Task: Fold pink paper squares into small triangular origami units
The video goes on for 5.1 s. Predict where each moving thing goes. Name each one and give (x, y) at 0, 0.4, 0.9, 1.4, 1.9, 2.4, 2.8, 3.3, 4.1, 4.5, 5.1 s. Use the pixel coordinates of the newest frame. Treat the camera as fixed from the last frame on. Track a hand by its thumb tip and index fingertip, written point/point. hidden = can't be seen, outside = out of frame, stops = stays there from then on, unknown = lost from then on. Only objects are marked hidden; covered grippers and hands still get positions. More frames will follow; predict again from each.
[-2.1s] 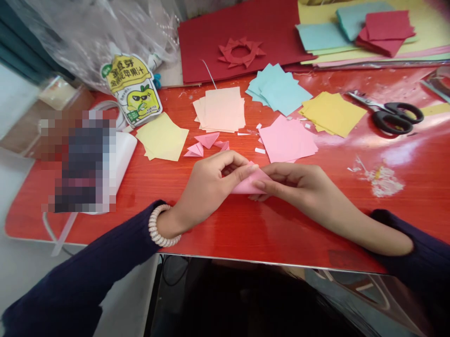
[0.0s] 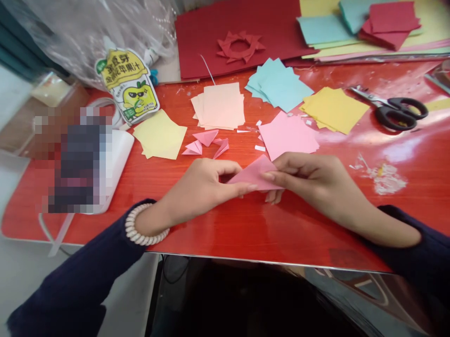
pink origami paper square: (259, 175) (258, 176) (251, 178) (252, 179) (254, 180) (258, 193) (254, 190) (250, 188) (250, 187) (249, 184) (247, 180)
left hand: (257, 184)/(244, 191) (256, 185)/(234, 195) (247, 191)/(220, 197) (228, 188)/(213, 196) (242, 180)/(241, 178) (233, 187)/(247, 192) (230, 201)/(235, 195) (237, 206)/(233, 195) (228, 212)/(232, 201) (226, 202)/(235, 199) (227, 203)/(251, 197)
right hand: (263, 177)/(269, 188) (261, 191)/(263, 199) (270, 195)/(280, 201) (274, 197)/(290, 205) (270, 195)/(289, 204) (286, 202)/(276, 189) (289, 200)/(269, 197) (275, 205)/(262, 202) (270, 206)/(257, 202) (269, 202)/(256, 202) (259, 194)/(261, 194)

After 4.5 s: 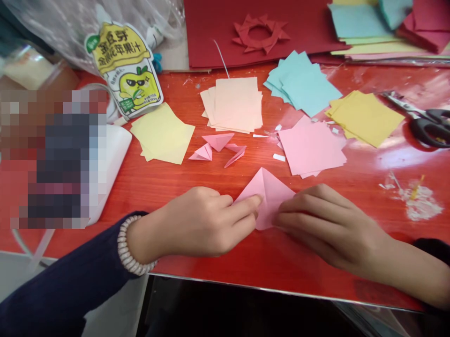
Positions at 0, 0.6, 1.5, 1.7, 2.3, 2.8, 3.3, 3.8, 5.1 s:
pink origami paper square: (266, 199) (265, 195) (264, 194) (264, 195) (264, 194) (265, 194) (265, 194) (264, 194) (270, 212)
left hand: (240, 221)/(249, 215) (242, 222)/(269, 215) (242, 224)/(266, 215) (246, 230)/(265, 214) (245, 221)/(267, 211) (246, 221)/(264, 210) (247, 223)/(261, 213) (261, 243)/(268, 217) (244, 233)/(240, 218)
right hand: (290, 223)/(275, 223) (278, 211)/(280, 212) (280, 212)/(281, 212) (281, 213)/(282, 213) (282, 212)/(281, 214) (282, 211)/(283, 214) (281, 210)/(281, 212) (282, 209)/(283, 215) (306, 227)/(280, 207)

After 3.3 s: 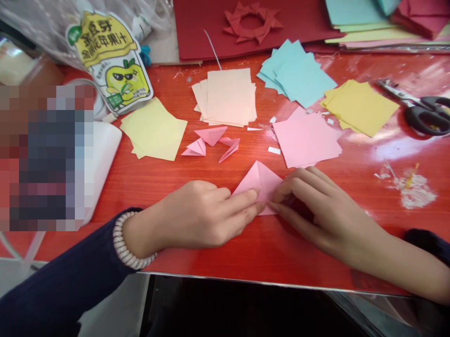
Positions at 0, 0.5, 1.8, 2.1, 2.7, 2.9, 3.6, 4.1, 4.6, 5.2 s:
pink origami paper square: (260, 188) (259, 188) (265, 205) (264, 203) (261, 195) (260, 194) stops
left hand: (242, 218)/(257, 207) (257, 238)/(264, 211) (239, 228)/(236, 213) (242, 205)/(237, 192) (243, 218)/(241, 210) (242, 235)/(242, 220) (244, 233)/(246, 223) (246, 239)/(266, 221) (244, 237)/(261, 222) (241, 233)/(262, 219)
right hand: (277, 204)/(277, 205) (277, 202)/(279, 209) (302, 219)/(275, 200) (295, 229)/(279, 215) (284, 214)/(272, 215) (279, 210)/(271, 209) (273, 201)/(275, 205) (271, 200)/(272, 201) (271, 198)/(273, 201) (291, 224)/(268, 213)

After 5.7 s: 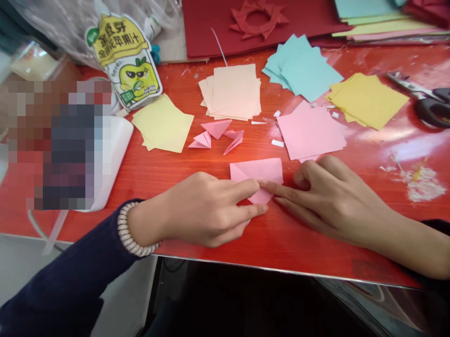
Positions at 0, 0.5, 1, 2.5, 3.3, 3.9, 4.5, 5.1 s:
pink origami paper square: (257, 179) (261, 180) (272, 189) (271, 193) (266, 188) (264, 186) (267, 186) (267, 190)
left hand: (244, 217)/(263, 207) (241, 216)/(261, 207) (229, 208)/(243, 215) (245, 203)/(255, 199) (249, 226)/(250, 211) (246, 231)/(261, 212) (243, 227)/(259, 211) (240, 222)/(252, 213)
right hand: (284, 201)/(265, 181) (305, 199)/(286, 185) (319, 191)/(320, 180) (294, 215)/(276, 217) (280, 194)/(271, 196) (276, 193)/(274, 196) (288, 222)/(271, 206) (302, 218)/(284, 194)

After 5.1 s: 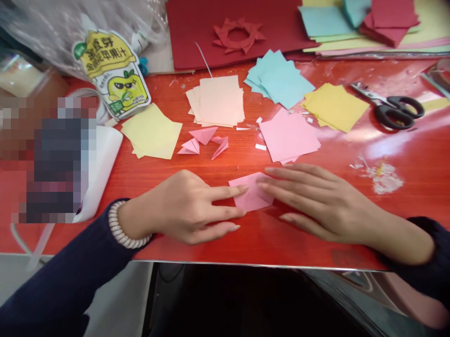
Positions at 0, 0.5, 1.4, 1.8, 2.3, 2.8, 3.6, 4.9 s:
pink origami paper square: (252, 191) (256, 202) (260, 192) (261, 194) (255, 190) stops
left hand: (228, 223)/(240, 214) (224, 204)/(240, 188) (231, 211)/(255, 196) (232, 210)/(257, 196) (228, 213)/(252, 204) (229, 215)/(258, 202) (232, 220)/(253, 208) (230, 218)/(254, 206)
right hand: (284, 215)/(267, 194) (284, 247)/(263, 226) (287, 216)/(274, 215) (286, 216)/(274, 211) (275, 197)/(268, 199) (270, 194)/(269, 197) (275, 222)/(267, 205) (281, 196)/(280, 195)

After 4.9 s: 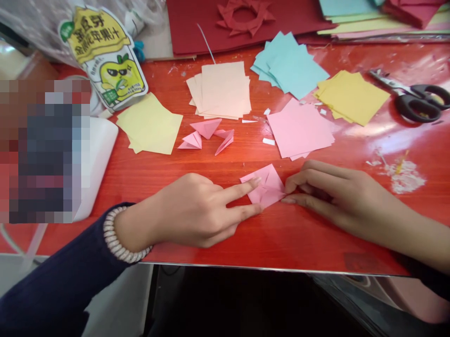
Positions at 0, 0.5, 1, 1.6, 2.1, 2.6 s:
pink origami paper square: (264, 186) (264, 187) (264, 186) (264, 186) (263, 176) (263, 176)
left hand: (234, 218)/(261, 205) (234, 218)/(260, 205) (235, 203)/(258, 198) (244, 198)/(246, 191) (252, 179)/(249, 177) (262, 173)/(259, 159)
right hand: (290, 195)/(288, 193) (309, 211)/(286, 199) (306, 209)/(287, 198) (286, 203)/(273, 194) (281, 180)/(275, 183) (275, 176)/(274, 166)

